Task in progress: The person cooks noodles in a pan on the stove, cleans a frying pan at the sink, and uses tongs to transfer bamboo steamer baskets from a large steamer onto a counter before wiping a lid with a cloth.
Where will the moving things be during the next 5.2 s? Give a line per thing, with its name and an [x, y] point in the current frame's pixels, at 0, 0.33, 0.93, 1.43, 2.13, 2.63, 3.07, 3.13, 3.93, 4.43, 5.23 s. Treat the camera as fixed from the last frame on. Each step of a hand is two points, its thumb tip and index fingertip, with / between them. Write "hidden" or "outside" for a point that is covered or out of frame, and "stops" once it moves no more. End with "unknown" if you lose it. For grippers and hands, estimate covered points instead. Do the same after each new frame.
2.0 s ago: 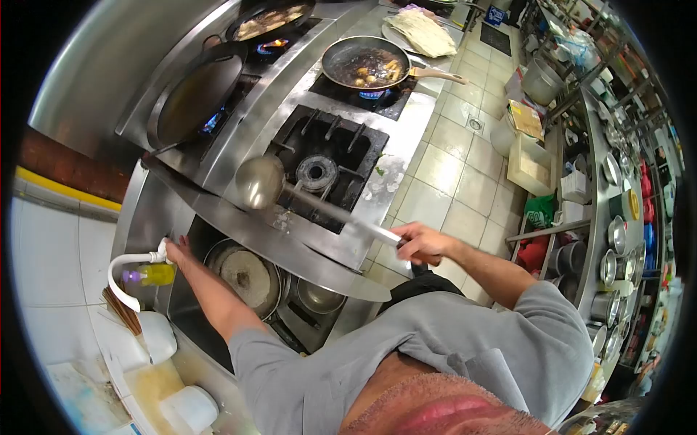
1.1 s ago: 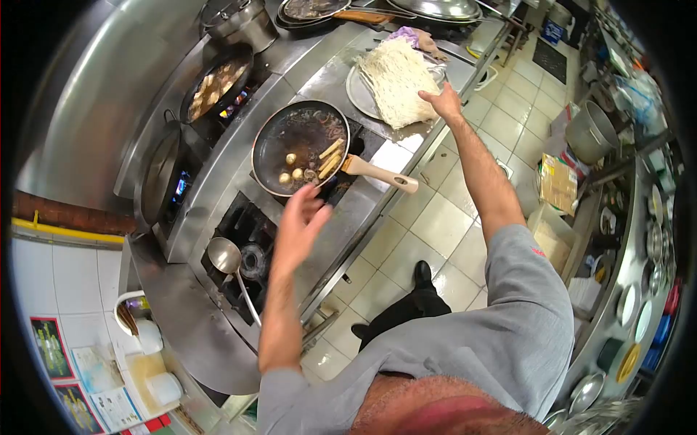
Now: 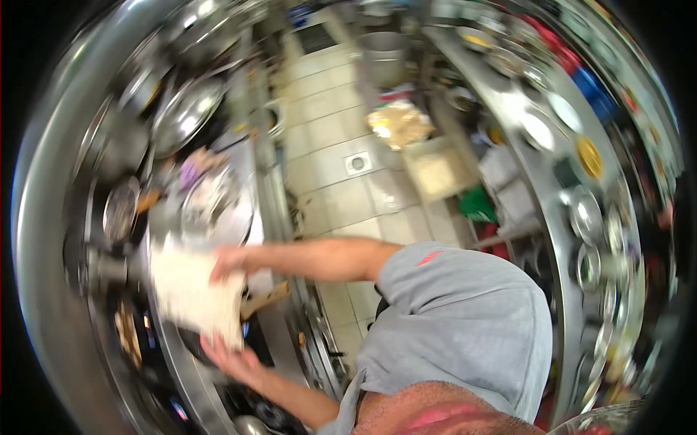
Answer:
sheet of dried noodles: [196, 291] [225, 349] [223, 350] [226, 354] [215, 354] [212, 346] [176, 339] [175, 337] [209, 351] [207, 349] [216, 348]
left hand: [215, 333]/[204, 329] [247, 382]/[226, 380] [235, 380]/[223, 373] [244, 383]/[210, 388] [229, 382]/[218, 372] [228, 374]/[219, 365] [163, 363]/[133, 357] [150, 364]/[123, 361] [210, 371]/[195, 365] [203, 366]/[195, 360] [213, 361]/[204, 359]
right hand: [214, 280]/[208, 277] [223, 335]/[223, 332] [231, 347]/[231, 341] [223, 348]/[219, 348] [233, 348]/[197, 358] [228, 352]/[219, 350] [167, 344]/[160, 336] [161, 339]/[155, 330] [213, 334]/[198, 332] [221, 342]/[213, 335] [229, 338]/[218, 331]

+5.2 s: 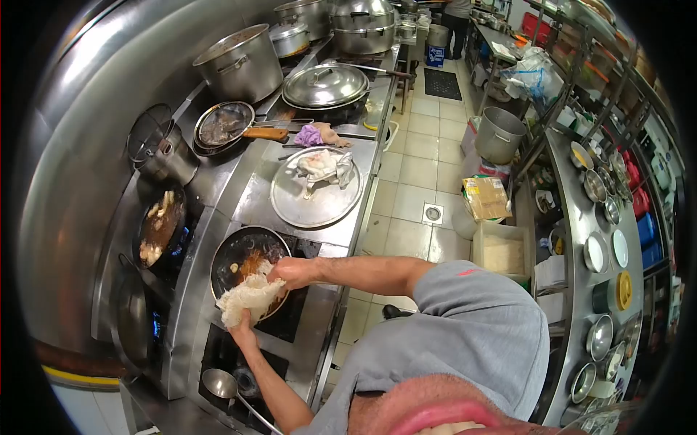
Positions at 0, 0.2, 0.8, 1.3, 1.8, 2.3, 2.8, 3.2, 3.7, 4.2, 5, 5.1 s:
sheet of dried noodles: [251, 297] [249, 298] [246, 297] [252, 293] [247, 289] [242, 284] [243, 277] [242, 277] [237, 261] stops
mesh strainer with wire handle: [224, 123] [224, 123] [224, 123] [224, 123] [224, 123] [224, 123] [224, 123] [224, 123] [224, 123] [221, 120] [271, 176] [273, 175]
left hand: [244, 306]/[232, 299] [244, 305]/[232, 296] [239, 303]/[230, 297] [248, 303]/[240, 298] [240, 294]/[234, 292] [238, 293]/[234, 291] [234, 294]/[207, 276] [238, 298]/[230, 285] [231, 284]/[219, 269] [247, 288]/[236, 270] [243, 290]/[236, 279] [248, 288]/[241, 277]
right hand: [282, 295]/[274, 283] [282, 293]/[274, 283] [278, 291]/[268, 278] [282, 289]/[272, 280] [273, 283]/[259, 271] [269, 284]/[256, 272] [265, 275]/[255, 265] [259, 281]/[251, 272] [274, 139]/[272, 113] [273, 117]/[276, 116] [343, 204]/[343, 201] [332, 185]/[340, 182]

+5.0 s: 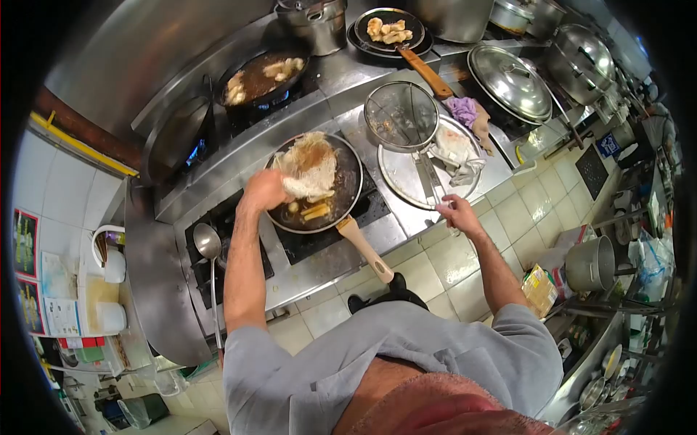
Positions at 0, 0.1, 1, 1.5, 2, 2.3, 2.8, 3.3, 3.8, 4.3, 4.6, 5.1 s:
sheet of dried noodles: [308, 170] [309, 170] [314, 176] [310, 198] hidden hidden hidden [303, 216] [308, 196] [308, 176] [312, 172] [307, 170]
mesh skimmer with wooden handle: [396, 39] [396, 39] [455, 61] outside hidden hidden hidden hidden hidden [605, 319] [464, 76] [396, 37]
batch of golden fried pieces: [389, 32] [389, 32] [445, 44] outside hidden hidden hidden outside outside hidden hidden hidden
left hand: [288, 199]/[291, 183] [293, 202]/[296, 186] [295, 204]/[300, 184] [309, 218]/[323, 198] [342, 265]/[356, 251] [336, 271]/[347, 257] [324, 264]/[330, 249] [289, 233]/[290, 217] [285, 209]/[288, 196] [293, 195]/[293, 176] [295, 199]/[300, 181] [294, 198]/[296, 182]
right hand: [439, 203]/[442, 198] [447, 178]/[455, 181] [456, 131]/[459, 141] outside outside outside outside outside outside [531, 417]/[541, 397] [540, 178]/[537, 180] [440, 71]/[437, 75]

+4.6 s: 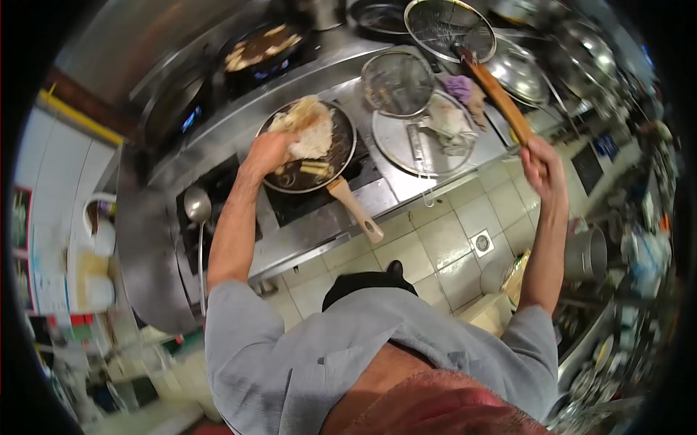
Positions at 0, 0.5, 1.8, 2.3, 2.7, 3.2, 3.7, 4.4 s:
sheet of dried noodles: [306, 129] [301, 127] [286, 133] [282, 134] [280, 135] [281, 131] [285, 130] [291, 127]
mesh strainer with wire handle: [397, 84] [397, 84] [313, 45] [275, 8] [251, 47] [252, 46] [255, 40] [326, 24]
mesh skimmer with wooden handle: [455, 37] [396, 12] [379, 8] stops
batch of pale fried pieces: [261, 48] [261, 48] [261, 48] [261, 48] [249, 54] [243, 51] [243, 47] [305, 26]
left hand: [287, 155]/[294, 138] [287, 155]/[290, 139] [287, 164]/[289, 149] [284, 166]/[290, 154] [285, 164]/[289, 154] [285, 163]/[291, 152] [287, 165]/[291, 149] [287, 158]/[289, 140]
right hand: [532, 139]/[528, 141] [436, 44]/[433, 48] [397, 117]/[397, 109] [321, 26]/[323, 28] [305, 32]/[313, 32] [278, 50]/[288, 47] [282, 57]/[290, 56] [374, 46]/[384, 50]

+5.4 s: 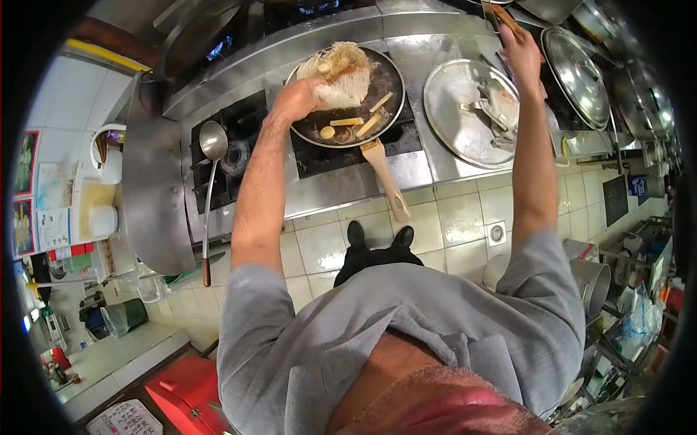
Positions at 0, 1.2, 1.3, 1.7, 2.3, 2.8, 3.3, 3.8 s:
long steel ladle: [213, 163] [223, 150] [225, 133] [313, 48] [384, 72] [361, 53] [389, 82] [393, 89]
sheet of dried noodles: [338, 76] [316, 112] [316, 112] [316, 112] [343, 103] [346, 96] stops
left hand: [326, 103]/[327, 84] [234, 264]/[230, 262] [251, 265]/[246, 256] [298, 204]/[291, 179] [322, 132]/[326, 121] [312, 123]/[317, 124] [307, 119]/[317, 115] [374, 229]/[369, 222]
right hand: [499, 24]/[509, 23] [244, 272]/[255, 254] [228, 278]/[237, 258] [408, 176]/[410, 150] [471, 155]/[472, 140] [465, 126]/[456, 106] [458, 152]/[456, 135] [470, 187]/[472, 164]

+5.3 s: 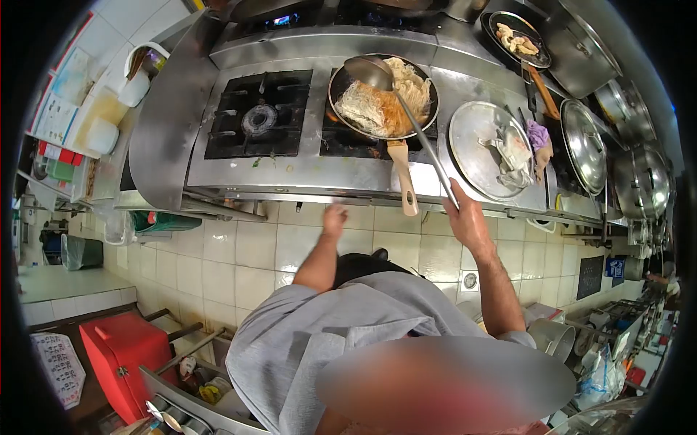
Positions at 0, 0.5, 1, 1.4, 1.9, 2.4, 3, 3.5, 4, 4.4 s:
long steel ladle: [394, 92] [429, 89] [467, 104] [467, 104] [468, 119] [468, 119] hidden hidden hidden hidden
sheet of dried noodles: hidden hidden hidden hidden hidden [433, 354] [433, 354] [437, 355] [435, 349] [413, 353]
left hand: [334, 197]/[338, 199] [286, 186]/[286, 184] [287, 187]/[277, 185] [288, 187]/[277, 184] [289, 186]/[286, 183] [402, 277]/[400, 267] [438, 355]/[443, 351] [432, 363]/[439, 360] [451, 346]/[449, 346] [443, 348]/[449, 346]
right hand: [446, 200]/[452, 177] [451, 196]/[461, 178] [455, 174]/[470, 160] [451, 190]/[472, 171] [465, 284]/[480, 285] [405, 353]/[406, 354] [445, 359]/[445, 356] [433, 368]/[435, 365] [444, 371]/[440, 365] [422, 371]/[420, 370]

